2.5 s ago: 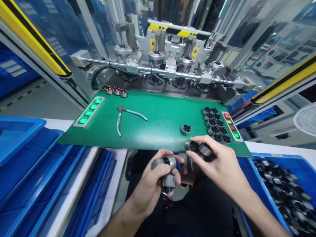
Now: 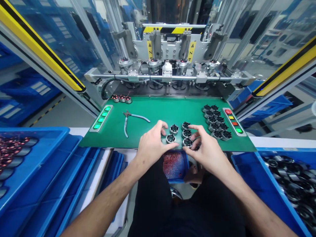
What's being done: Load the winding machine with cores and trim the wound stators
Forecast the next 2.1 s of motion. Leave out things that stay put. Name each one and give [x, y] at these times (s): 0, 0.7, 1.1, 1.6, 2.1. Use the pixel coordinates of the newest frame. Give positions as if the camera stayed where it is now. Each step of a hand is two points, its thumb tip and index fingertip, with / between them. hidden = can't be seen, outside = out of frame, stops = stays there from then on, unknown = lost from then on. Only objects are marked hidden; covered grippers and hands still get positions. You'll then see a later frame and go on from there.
metal stator core with black insert: [170, 139] [174, 132] stops
metal stator core with black insert: [150, 142] [149, 135] [148, 140] [169, 140] [177, 141]
left hand: [176, 144]/[167, 130] [152, 113]/[158, 123] [146, 128]/[157, 137] [172, 145]/[166, 142] [186, 150]/[172, 122]
right hand: [185, 146]/[187, 129] [185, 142]/[187, 122] [184, 143]/[194, 120] [187, 146]/[192, 120] [189, 146]/[189, 122]

